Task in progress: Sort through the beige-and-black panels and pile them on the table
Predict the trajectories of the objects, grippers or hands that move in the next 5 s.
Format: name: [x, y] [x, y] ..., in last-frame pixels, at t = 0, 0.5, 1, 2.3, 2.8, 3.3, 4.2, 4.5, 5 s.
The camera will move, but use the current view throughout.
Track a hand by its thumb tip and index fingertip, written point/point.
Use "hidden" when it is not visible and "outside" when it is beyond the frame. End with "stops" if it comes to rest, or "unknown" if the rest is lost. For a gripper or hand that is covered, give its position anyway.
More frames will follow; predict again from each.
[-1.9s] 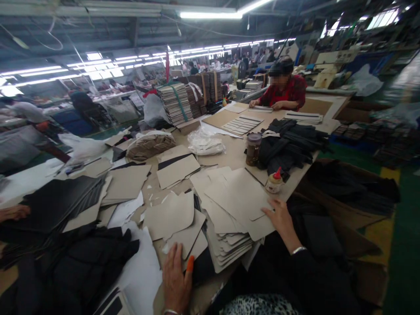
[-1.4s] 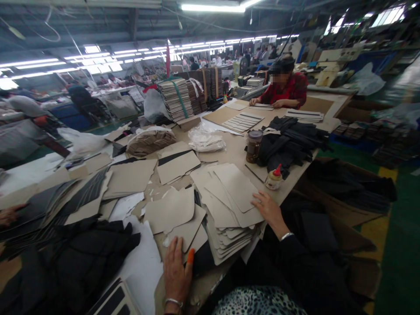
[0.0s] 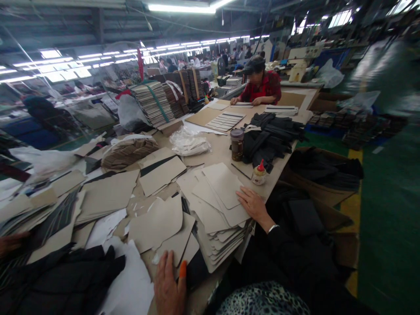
bunch of beige tabbed panels: [159, 228] [159, 228] [159, 228] [159, 228] [159, 228] [159, 228] [159, 228] [160, 235] [166, 239]
left hand: [181, 265]/[172, 251] [181, 266]/[172, 252] [181, 266]/[171, 251] [181, 265]/[172, 251] [182, 265]/[172, 251] [179, 270]/[171, 256] [169, 277]/[165, 264] [180, 272]/[176, 260] [180, 272]/[176, 261]

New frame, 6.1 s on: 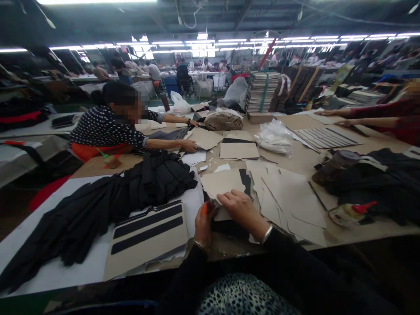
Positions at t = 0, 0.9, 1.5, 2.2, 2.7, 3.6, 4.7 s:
bunch of beige tabbed panels: [223, 187] [213, 238] [215, 230] [217, 236] [217, 235] [218, 226] [220, 229]
right hand: [224, 205]/[221, 203] [235, 235]/[225, 234] [236, 231]/[230, 229] [227, 231]/[228, 224] [230, 235]/[231, 224] [226, 222]/[226, 219] [257, 220]/[250, 220]

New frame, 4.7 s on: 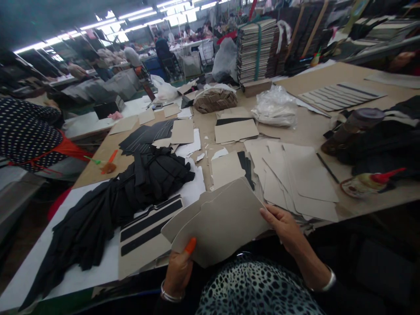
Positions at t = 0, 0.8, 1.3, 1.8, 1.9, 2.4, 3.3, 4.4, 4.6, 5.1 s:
bunch of beige tabbed panels: [220, 222] [224, 224] [233, 227] [231, 238] [229, 238] [250, 230] [283, 226] [310, 173] [314, 170] [313, 176]
left hand: [193, 239]/[191, 229] [203, 235]/[199, 220] [204, 234]/[203, 226] [203, 239]/[204, 230] [202, 240]/[202, 232] [226, 225]/[224, 218] [260, 208]/[255, 204] [213, 214]/[210, 206] [215, 213]/[213, 207] [214, 215]/[213, 210]
right hand: [258, 210]/[251, 209] [268, 219]/[269, 213] [268, 223]/[260, 214] [269, 227]/[263, 220] [270, 228]/[263, 219] [294, 220]/[286, 208] [333, 229]/[315, 218] [313, 191]/[316, 189] [317, 187]/[317, 189] [321, 204]/[316, 204]

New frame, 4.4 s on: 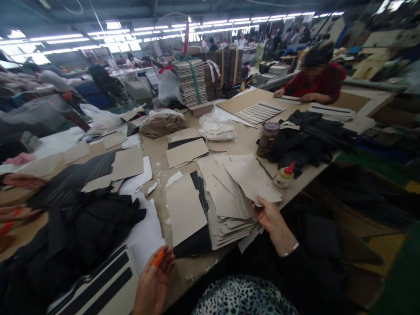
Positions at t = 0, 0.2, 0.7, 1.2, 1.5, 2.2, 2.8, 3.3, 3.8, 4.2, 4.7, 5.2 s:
bundle of beige and black panels: [188, 211] [188, 211] [188, 211] [188, 211] [188, 211] [179, 216] [174, 217] [174, 212] stops
left hand: [166, 257]/[166, 247] [170, 254]/[170, 246] [171, 256]/[170, 251] [173, 248]/[171, 243] [200, 250]/[187, 225] [205, 252]/[191, 227] [197, 247]/[188, 227] [183, 244]/[184, 230] stops
right hand: [256, 195]/[258, 193] [258, 192]/[258, 193] [263, 206]/[260, 207] [241, 208]/[234, 210] [217, 207]/[207, 208] [207, 211]/[205, 208] [206, 210]/[200, 212] [215, 207]/[202, 209] [212, 208]/[200, 208] stops

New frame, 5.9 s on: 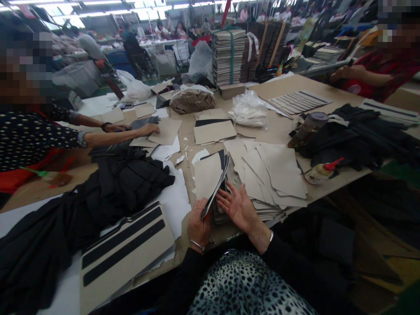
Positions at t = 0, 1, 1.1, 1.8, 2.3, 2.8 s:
right hand: [241, 184]/[226, 182] [241, 184]/[226, 183] [241, 184]/[226, 183] [242, 184]/[226, 182] [241, 184]/[226, 182] [214, 185]/[216, 174]

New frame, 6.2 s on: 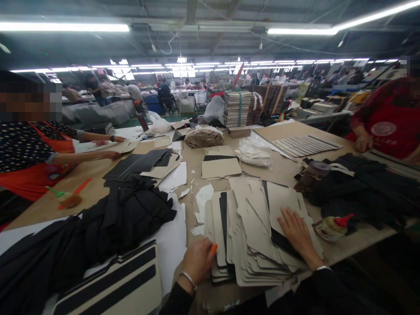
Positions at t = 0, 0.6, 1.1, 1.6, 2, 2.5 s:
left hand: [214, 245]/[214, 250] [200, 184]/[203, 184] [202, 173]/[209, 170] [218, 180]/[216, 172] [217, 181]/[216, 176] [220, 181]/[215, 172]

